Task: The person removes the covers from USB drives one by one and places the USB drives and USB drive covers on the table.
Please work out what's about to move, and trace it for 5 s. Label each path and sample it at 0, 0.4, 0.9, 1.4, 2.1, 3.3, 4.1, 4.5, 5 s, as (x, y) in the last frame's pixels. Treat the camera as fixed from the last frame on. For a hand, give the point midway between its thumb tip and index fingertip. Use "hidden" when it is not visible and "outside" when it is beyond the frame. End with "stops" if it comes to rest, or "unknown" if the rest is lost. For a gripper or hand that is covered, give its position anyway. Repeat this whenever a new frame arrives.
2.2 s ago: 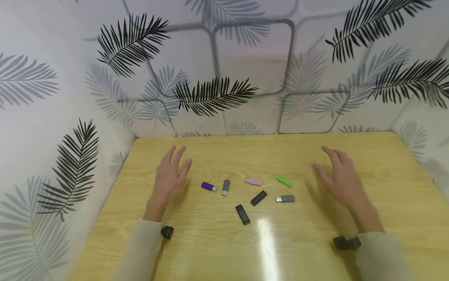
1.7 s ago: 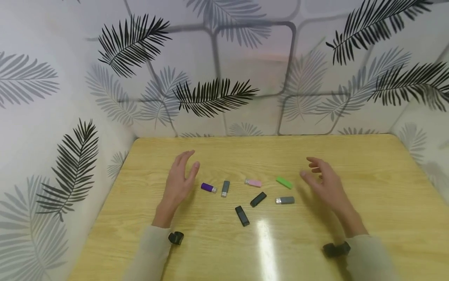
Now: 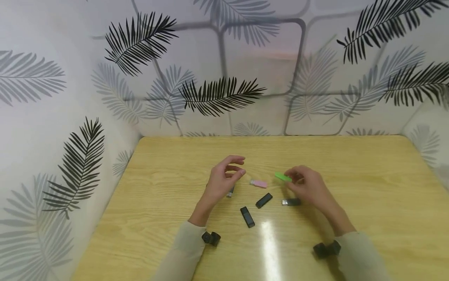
green USB drive: (285, 178) (279, 172) (273, 170) (269, 170) (267, 169) (270, 172) (283, 163) (283, 161) (277, 151)
green USB cap: (277, 175) (272, 169) (264, 167) (261, 168) (258, 168) (260, 171) (239, 161) (242, 161) (243, 151)
left hand: (244, 163) (253, 162) (261, 164) (259, 166) (257, 166) (259, 170) (240, 160) (244, 160) (245, 150)
right hand: (282, 177) (277, 173) (271, 169) (268, 171) (268, 170) (271, 172) (285, 165) (284, 161) (278, 152)

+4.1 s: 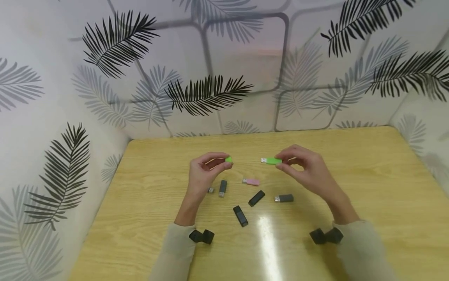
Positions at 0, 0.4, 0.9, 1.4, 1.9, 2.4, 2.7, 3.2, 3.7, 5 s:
green USB drive: (272, 161) (272, 158) (266, 149) (261, 143) (257, 144) stops
green USB cap: (229, 160) (232, 160) (233, 149) (234, 143) (235, 143) (238, 145) stops
left hand: (230, 160) (234, 159) (235, 148) (235, 142) (236, 141) (239, 144) (240, 146) (240, 146) (239, 146) (235, 154)
right hand: (274, 162) (274, 158) (268, 149) (263, 143) (259, 144) (258, 144) (257, 146) (258, 146) (257, 145) (265, 155)

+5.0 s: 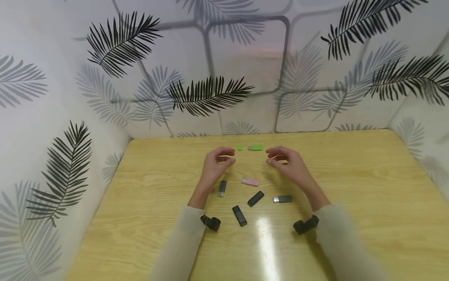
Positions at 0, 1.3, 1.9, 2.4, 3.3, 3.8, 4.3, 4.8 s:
pink USB drive: (251, 182) (251, 183) (255, 178) (258, 175) (258, 170) stops
clear USB cap: (244, 181) (244, 180) (247, 176) (249, 175) (248, 170) stops
left hand: (236, 154) (240, 171) (247, 173) (250, 172) stops
right hand: (265, 155) (252, 181) (256, 176) (259, 174) (260, 170) stops

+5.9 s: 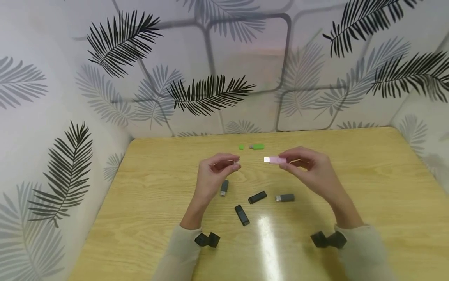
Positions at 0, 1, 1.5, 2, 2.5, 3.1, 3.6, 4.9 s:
pink USB drive: (276, 160) (270, 156) (265, 152) (262, 150) (260, 151) stops
clear USB cap: (237, 163) (236, 161) (239, 154) stops
left hand: (238, 161) (238, 158) (241, 152) (241, 150) (241, 151) (242, 152) (242, 153) (238, 155)
right hand: (278, 161) (271, 156) (267, 152) (264, 149) (262, 151) (260, 152) (260, 153) (268, 156)

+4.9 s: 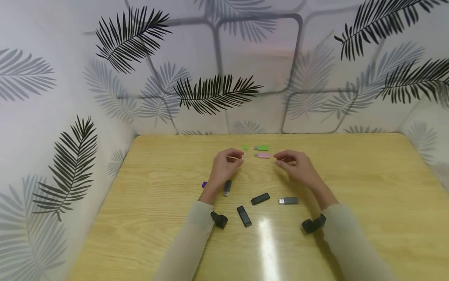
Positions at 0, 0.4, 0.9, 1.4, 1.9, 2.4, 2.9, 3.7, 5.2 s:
gray USB drive: (289, 201) (289, 201) (289, 201) (289, 200) (289, 198) (290, 193) (290, 192) (281, 183) (266, 170)
clear USB cap: (281, 201) (281, 201) (281, 201) (281, 200) (282, 197) (282, 191) (281, 190) (271, 182) (255, 169)
left hand: (243, 156) (243, 160) (248, 167) (255, 173) (267, 181) (278, 187) (279, 188) (271, 179) (255, 169)
right hand: (273, 158) (277, 165) (280, 180) (284, 196) (285, 196) (285, 191) (285, 191) (278, 182) (267, 170)

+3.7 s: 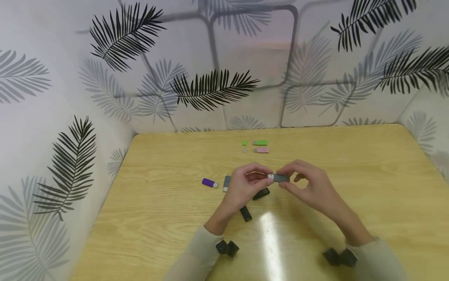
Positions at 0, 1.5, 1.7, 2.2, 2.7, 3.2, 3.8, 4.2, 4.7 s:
gray USB drive: (280, 178) (264, 165) (266, 166) (274, 164) (277, 160) (274, 159) (271, 160) (269, 157) (266, 157)
clear USB cap: (270, 177) (254, 165) (255, 165) (246, 163) (237, 159) (240, 160) (241, 161) (240, 160) (242, 158)
left hand: (269, 174) (254, 164) (255, 165) (246, 161) (238, 157) (241, 158) (242, 159) (242, 158) (243, 155)
right hand: (276, 177) (265, 165) (267, 166) (275, 164) (279, 161) (276, 160) (273, 160) (270, 157) (267, 156)

